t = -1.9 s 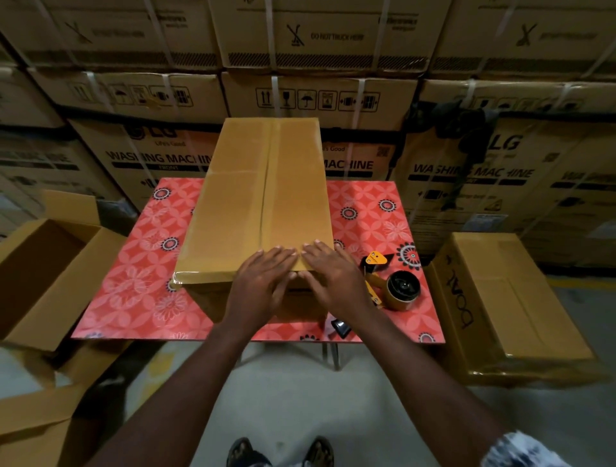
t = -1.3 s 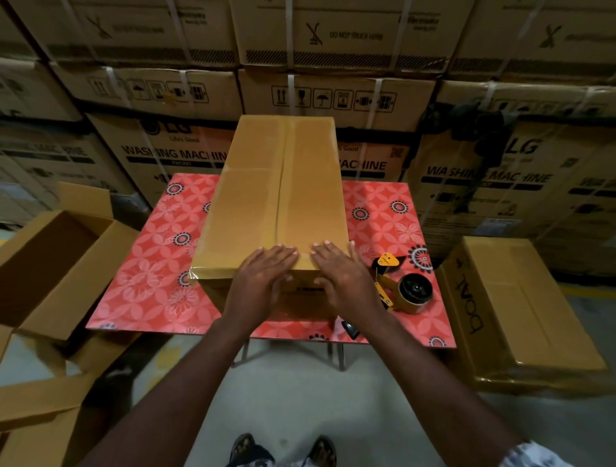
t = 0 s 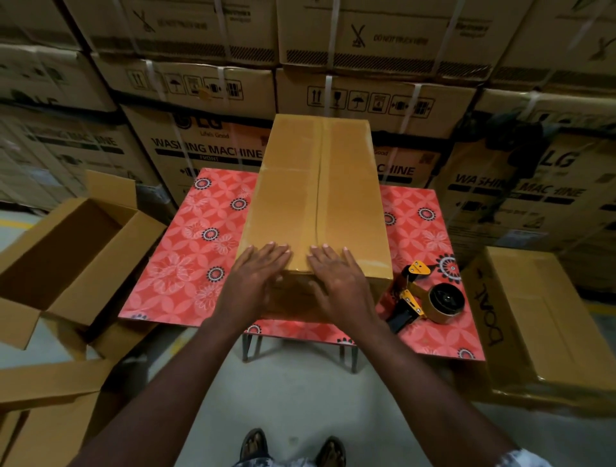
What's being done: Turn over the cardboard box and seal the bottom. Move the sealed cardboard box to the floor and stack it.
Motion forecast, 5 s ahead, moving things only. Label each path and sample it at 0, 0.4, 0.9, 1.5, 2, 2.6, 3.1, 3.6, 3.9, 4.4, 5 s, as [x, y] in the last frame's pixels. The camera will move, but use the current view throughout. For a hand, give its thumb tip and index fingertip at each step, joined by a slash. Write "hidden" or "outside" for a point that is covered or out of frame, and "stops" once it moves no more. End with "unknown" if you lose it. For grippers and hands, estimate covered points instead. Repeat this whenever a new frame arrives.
taped brown cardboard box: [318, 197] [317, 196] [314, 196] [311, 196] [313, 196] [312, 197] [314, 198] [312, 218] stops
left hand: [273, 280]/[288, 250] [265, 275]/[274, 248] [245, 278]/[247, 242] [253, 281]/[221, 254] [279, 326]/[257, 282] [243, 250]/[225, 232] [253, 236]/[245, 222] [240, 264]/[243, 244] [257, 220]/[256, 217] [260, 197]/[269, 192] [261, 190]/[268, 189]
right hand: [311, 284]/[313, 252] [298, 280]/[299, 252] [276, 278]/[275, 251] [260, 280]/[256, 249] [245, 275]/[254, 248] [247, 277]/[255, 246] [350, 237]/[392, 225] [347, 260]/[385, 243] [351, 211]/[359, 216] [354, 192]/[358, 190] [354, 191]/[352, 200]

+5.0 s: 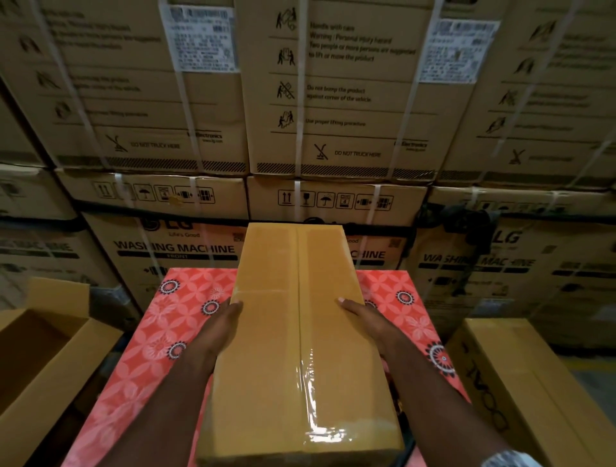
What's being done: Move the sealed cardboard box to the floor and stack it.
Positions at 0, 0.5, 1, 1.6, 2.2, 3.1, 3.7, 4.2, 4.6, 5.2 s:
taped brown cardboard box: [298, 332] [310, 325] [359, 344] [478, 391] outside outside outside outside outside outside
left hand: [237, 304]/[245, 300] [237, 280]/[240, 287] [278, 297]/[283, 310] [380, 341]/[386, 354] [565, 368]/[560, 369] outside outside outside outside outside
right hand: [337, 302]/[335, 308] [358, 279]/[358, 291] [413, 288]/[405, 294] [542, 333]/[529, 343] outside outside outside outside outside outside

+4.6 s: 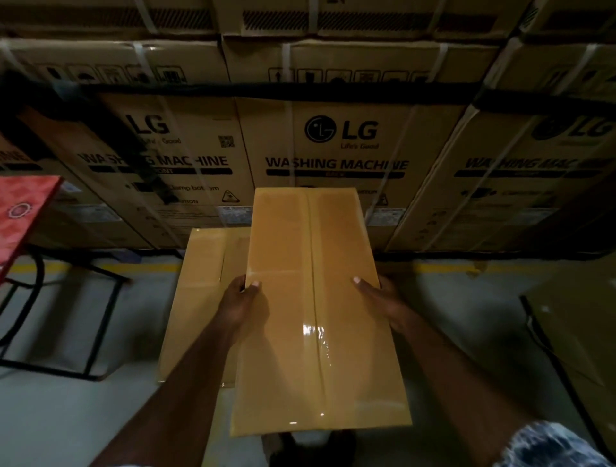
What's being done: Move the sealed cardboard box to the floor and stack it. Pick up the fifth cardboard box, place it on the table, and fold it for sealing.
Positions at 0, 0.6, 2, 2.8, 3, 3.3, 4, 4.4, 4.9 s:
taped brown cardboard box: [314, 303] [305, 295] [305, 301] [305, 300] [305, 300] [305, 300] [305, 300] [305, 300] hidden
left hand: [256, 283]/[260, 283] [263, 290]/[263, 288] [270, 300]/[262, 295] [276, 328]/[265, 317] [275, 330]/[263, 317] [262, 348]/[249, 329] outside outside outside
right hand: [355, 280]/[358, 278] [332, 288]/[340, 286] [331, 302]/[341, 297] [313, 305]/[321, 294] [301, 313]/[310, 304] [272, 329]/[283, 321] outside outside outside

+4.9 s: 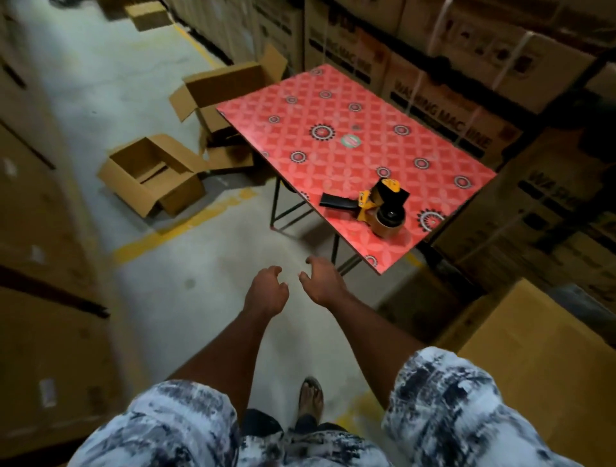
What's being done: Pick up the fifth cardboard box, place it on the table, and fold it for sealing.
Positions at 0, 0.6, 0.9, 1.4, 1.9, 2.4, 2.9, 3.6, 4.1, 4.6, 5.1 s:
Crompton cardboard box with loose flaps: [152, 175] [152, 175] [152, 175] [152, 175] [152, 175] [152, 175] [152, 175] [153, 177] [151, 172] [129, 137] [119, 89]
left hand: [284, 283]/[277, 269] [198, 208]/[193, 201] [156, 181]/[153, 176] [133, 143]/[130, 142] [114, 110]/[110, 112] [105, 113]/[104, 117] [129, 156]/[125, 159] [139, 184]/[132, 185] [133, 177]/[129, 178] [104, 142]/[100, 143] [79, 89]/[79, 88]
right hand: [301, 273]/[309, 261] [214, 204]/[225, 198] [162, 171]/[173, 167] [143, 136]/[155, 136] [131, 101]/[141, 102] [128, 100]/[137, 101] [153, 138]/[160, 137] [169, 161]/[176, 164] [174, 160]/[174, 160] [154, 123]/[154, 123] [144, 81]/[147, 82]

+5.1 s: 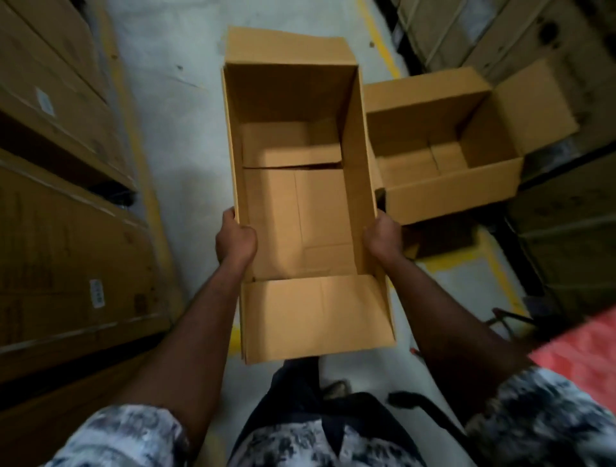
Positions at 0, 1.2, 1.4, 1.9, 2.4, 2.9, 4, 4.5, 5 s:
Crompton cardboard box with loose flaps: [300, 202] outside outside outside outside outside outside outside outside
left hand: [242, 227]/[235, 211] outside outside outside outside outside outside outside outside
right hand: [369, 226]/[366, 217] outside outside outside outside outside outside outside outside

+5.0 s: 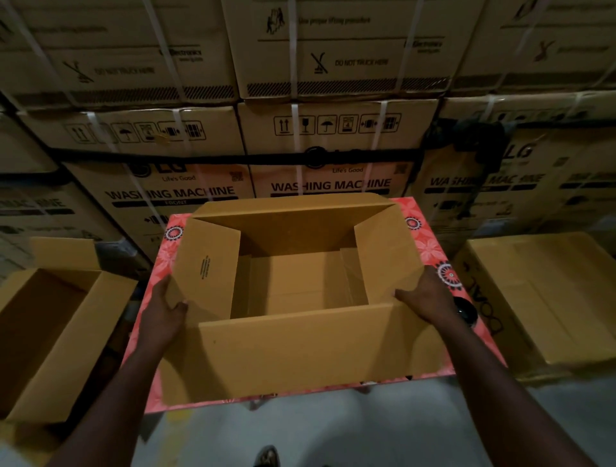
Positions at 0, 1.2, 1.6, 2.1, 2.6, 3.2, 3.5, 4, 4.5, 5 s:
Crompton cardboard box with loose flaps: [300, 287] [294, 282] [298, 290] [299, 290] [298, 285] [294, 273] [292, 265] [288, 263] [286, 264] [312, 256]
left hand: [185, 302]/[167, 277] [181, 201]/[197, 206] [205, 227]/[195, 213] [172, 324]/[178, 311] [105, 334]/[150, 336] [177, 311]/[171, 306] [231, 263]/[228, 243] [261, 265]/[262, 262] [310, 271]/[315, 262] [372, 282]/[371, 266]
right hand: [394, 291]/[420, 273] [398, 184]/[391, 193] [389, 219]/[393, 198] [414, 279]/[428, 269] [477, 292]/[451, 290] [385, 268]/[399, 255] [328, 243]/[336, 219] [313, 260]/[320, 242] [416, 268]/[438, 257] [404, 341]/[402, 348]

